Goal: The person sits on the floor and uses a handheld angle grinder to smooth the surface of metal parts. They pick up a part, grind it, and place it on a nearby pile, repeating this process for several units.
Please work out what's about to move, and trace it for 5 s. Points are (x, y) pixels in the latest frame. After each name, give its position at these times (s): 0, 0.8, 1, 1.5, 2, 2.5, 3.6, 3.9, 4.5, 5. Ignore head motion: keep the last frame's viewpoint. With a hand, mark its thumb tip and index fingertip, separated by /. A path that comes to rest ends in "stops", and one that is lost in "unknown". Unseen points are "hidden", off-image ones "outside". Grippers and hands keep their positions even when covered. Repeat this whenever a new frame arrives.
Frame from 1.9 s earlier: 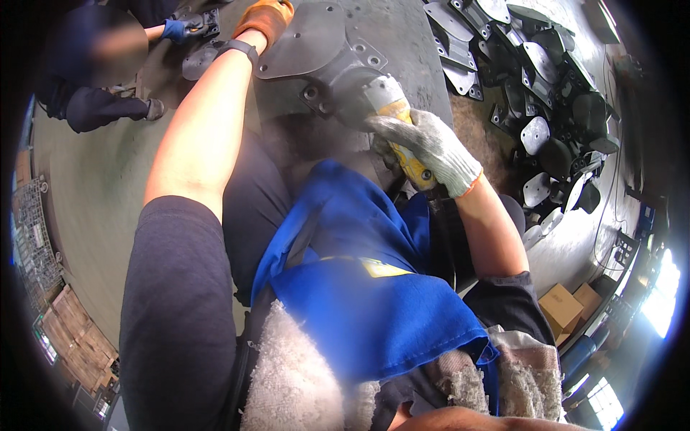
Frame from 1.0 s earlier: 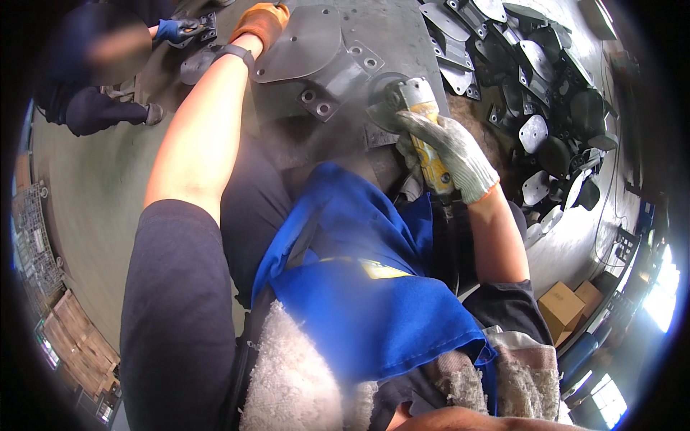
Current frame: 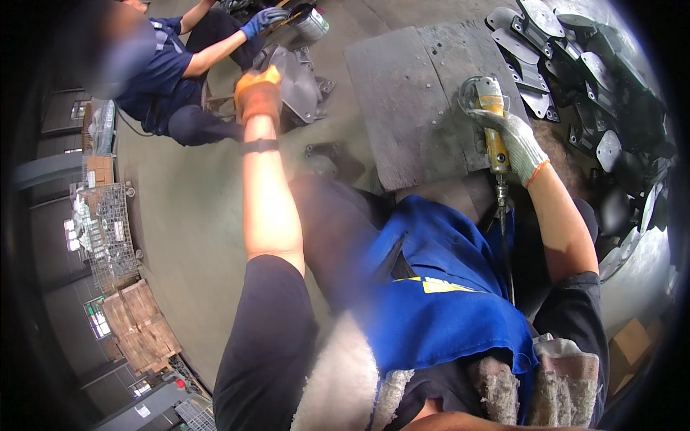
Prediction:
yellow angle grinder: (492, 121) (488, 112) (485, 112) (478, 117) (619, 125) (651, 185) (651, 159) (634, 138) (520, 152) (489, 152)
gray metal bracket with oval plate: (295, 86) (323, 130) (320, 137) (310, 128) stops
gray metal bracket with oval plate: (507, 24) (507, 24) (507, 24) (507, 24) (507, 24) (507, 24) (537, 30) (448, 79) (420, 100) (432, 96)
left hand: (275, 77)/(271, 74) (303, 133)/(297, 140) (304, 127)/(309, 132) (360, 61)/(363, 66) (478, 3)/(468, 8) (526, 2)/outside (508, 0)/(501, 1) (425, 50)/(415, 60) (359, 73)/(358, 74) (371, 64)/(366, 71)
right hand: (477, 114)/(481, 119) (467, 108)/(469, 114) (461, 104)/(468, 109) (454, 121)/(462, 125) (613, 111)/(599, 113) (650, 188)/(640, 170) (648, 172)/(642, 149) (640, 133)/(624, 116) (507, 158)/(499, 160) (473, 158)/(475, 166)

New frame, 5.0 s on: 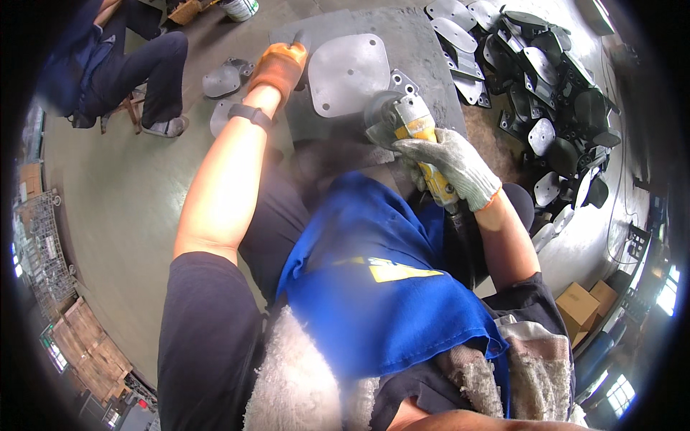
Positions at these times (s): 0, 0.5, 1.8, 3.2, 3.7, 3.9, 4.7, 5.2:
yellow angle grinder: (418, 138) (414, 133) (409, 114) (409, 119) (423, 141) (409, 128) (417, 153) (399, 143)
gray metal bracket with oval plate: (357, 79) (357, 80) (353, 82) (350, 80) (358, 80) (352, 79) (344, 94) (336, 99)
left hand: (295, 45)/(288, 53) (291, 52)/(290, 54) (304, 40)/(297, 52) (303, 41)/(291, 52) (318, 34)/(302, 49) (311, 37)/(295, 49) (293, 65)/(282, 76) (281, 75)/(274, 91)
right hand: (402, 145)/(402, 152) (400, 130)/(403, 144) (392, 119)/(391, 120) (395, 118)/(400, 135) (410, 137)/(413, 152) (397, 125)/(394, 143) (407, 156)/(405, 166) (381, 145)/(385, 163)

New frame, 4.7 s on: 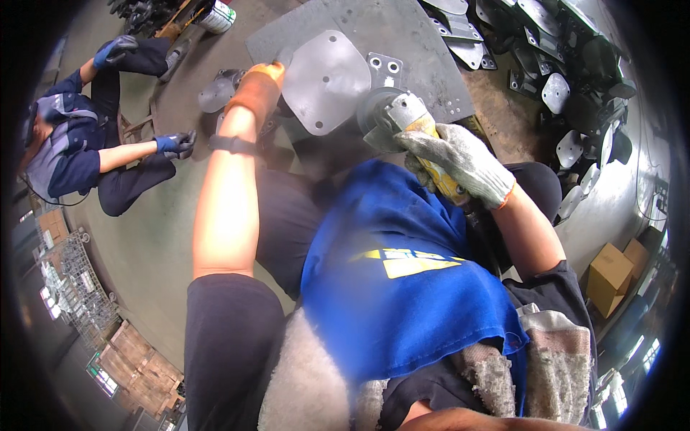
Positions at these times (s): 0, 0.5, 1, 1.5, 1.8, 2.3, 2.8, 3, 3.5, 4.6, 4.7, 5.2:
yellow angle grinder: (418, 136) (396, 130) (392, 133) (440, 152) (440, 153) (444, 145) (427, 122) (432, 116) (438, 116) (432, 126) (439, 129) (423, 134)
gray metal bracket with oval plate: (337, 83) (330, 90) (332, 91) (344, 87) (327, 92) (330, 93) (329, 91) (331, 91) (328, 92) (314, 96) stops
left hand: (278, 67)/(271, 79) (267, 80)/(265, 96) (266, 88)/(266, 91) (297, 58)/(285, 72) (280, 67)/(268, 74) (281, 69)/(268, 78) (291, 63)/(272, 73) (284, 70)/(270, 76) (280, 67)/(270, 76) (263, 78)/(257, 83) stops
right hand: (406, 142)/(409, 150) (376, 136)/(386, 153) (376, 138)/(382, 147) (420, 153)/(425, 169) (424, 156)/(426, 168) (424, 147)/(428, 155) (425, 147)/(405, 129) (426, 132)/(411, 118) (426, 123)/(419, 118) (422, 137)/(407, 123) (421, 135)/(419, 137) (409, 136)/(414, 154)

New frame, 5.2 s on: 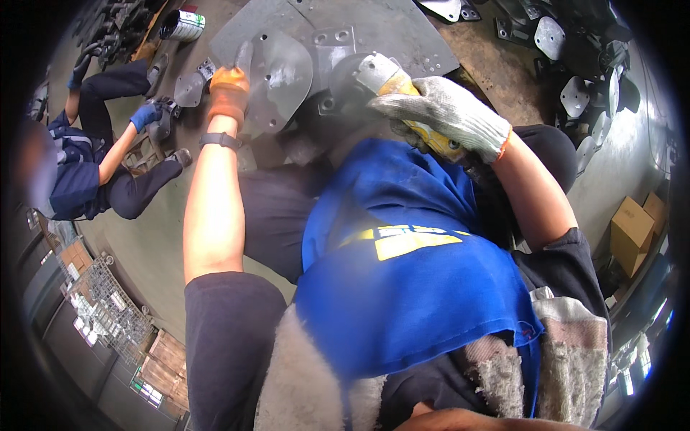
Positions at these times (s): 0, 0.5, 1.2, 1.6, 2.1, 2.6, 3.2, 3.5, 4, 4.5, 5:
yellow angle grinder: (400, 97) (413, 110) (372, 119) (344, 115) (348, 111) (372, 124) (350, 107) (389, 112) (453, 68) (447, 70) (431, 72)
gray metal bracket with oval plate: (293, 80) (303, 72) (277, 85) (270, 85) (265, 85) (275, 86) (274, 84) (289, 81) (216, 103) (209, 84) (226, 127)
left hand: (238, 72)/(234, 78) (262, 66)/(265, 87) (260, 81)/(261, 78) (255, 84)/(257, 80) (255, 83)/(257, 80) (255, 90)/(259, 82) (257, 88)/(258, 82) (265, 87)/(267, 82) (196, 84)/(201, 96) (193, 93)/(203, 99) (210, 124)/(214, 126)
right hand: (382, 102)/(397, 120) (397, 110)/(403, 125) (355, 122)/(371, 137) (324, 130)/(348, 138) (323, 123)/(351, 132) (346, 133)/(368, 140) (327, 117)/(349, 123) (372, 109)/(386, 123) (444, 62)/(432, 64) (425, 78)/(423, 83) (410, 92)/(419, 99)

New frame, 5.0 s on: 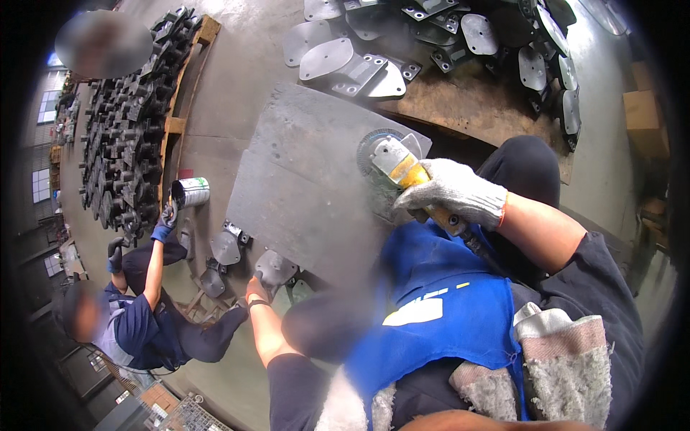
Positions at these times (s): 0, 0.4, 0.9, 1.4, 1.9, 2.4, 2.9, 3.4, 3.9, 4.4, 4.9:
yellow angle grinder: (410, 176) (465, 106) (541, 80) (538, 74) (503, 117) (391, 150) (348, 174) (328, 171) (309, 177) (307, 185) (321, 176)
gray metal bracket with oval plate: (339, 66) (339, 66) (336, 74) (350, 41) (299, 216) (311, 197) (316, 203) stops
left hand: (259, 267)/(264, 267) (210, 133)/(198, 126) (294, 59)/(284, 77) (311, 28)/(307, 41) (264, 221)/(267, 216) (253, 200)/(258, 206) (256, 201)/(264, 207) stops
right hand: (402, 207)/(413, 202) (461, 123)/(441, 126) (536, 96)/(521, 93) (542, 84)/(513, 83) (502, 133)/(479, 136) (378, 178)/(372, 180) (341, 195)/(357, 187) (300, 181)/(333, 186) (292, 194)/(323, 188) (287, 200)/(323, 192) (301, 191)/(330, 183)

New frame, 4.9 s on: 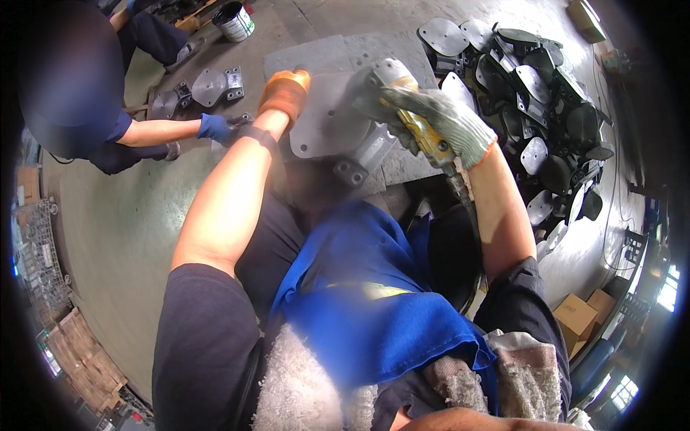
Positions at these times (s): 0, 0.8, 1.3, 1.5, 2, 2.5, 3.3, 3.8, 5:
yellow angle grinder: (405, 103) (444, 150) (420, 187) (414, 175) (425, 185) (413, 193) (403, 199) (397, 201) (412, 197)
gray metal bracket with oval plate: (337, 122) (342, 119) (330, 105) (330, 104) (335, 107) (334, 108) (333, 106) (327, 105) (333, 104)
left hand: (297, 73)/(291, 85) (324, 65)/(302, 78) (298, 68)/(291, 66) (298, 70)/(291, 66) (304, 65)/(293, 65) (297, 65)/(289, 64) (288, 63)/(279, 61) (284, 69)/(283, 65) (292, 70)/(291, 65)
right hand: (390, 94)/(396, 115) (431, 140)/(426, 149) (409, 187)/(404, 190) (402, 172)/(396, 180) (410, 190)/(404, 182) (396, 197)/(394, 200) (387, 206)/(390, 217) (381, 207)/(387, 220) (398, 210)/(394, 204)

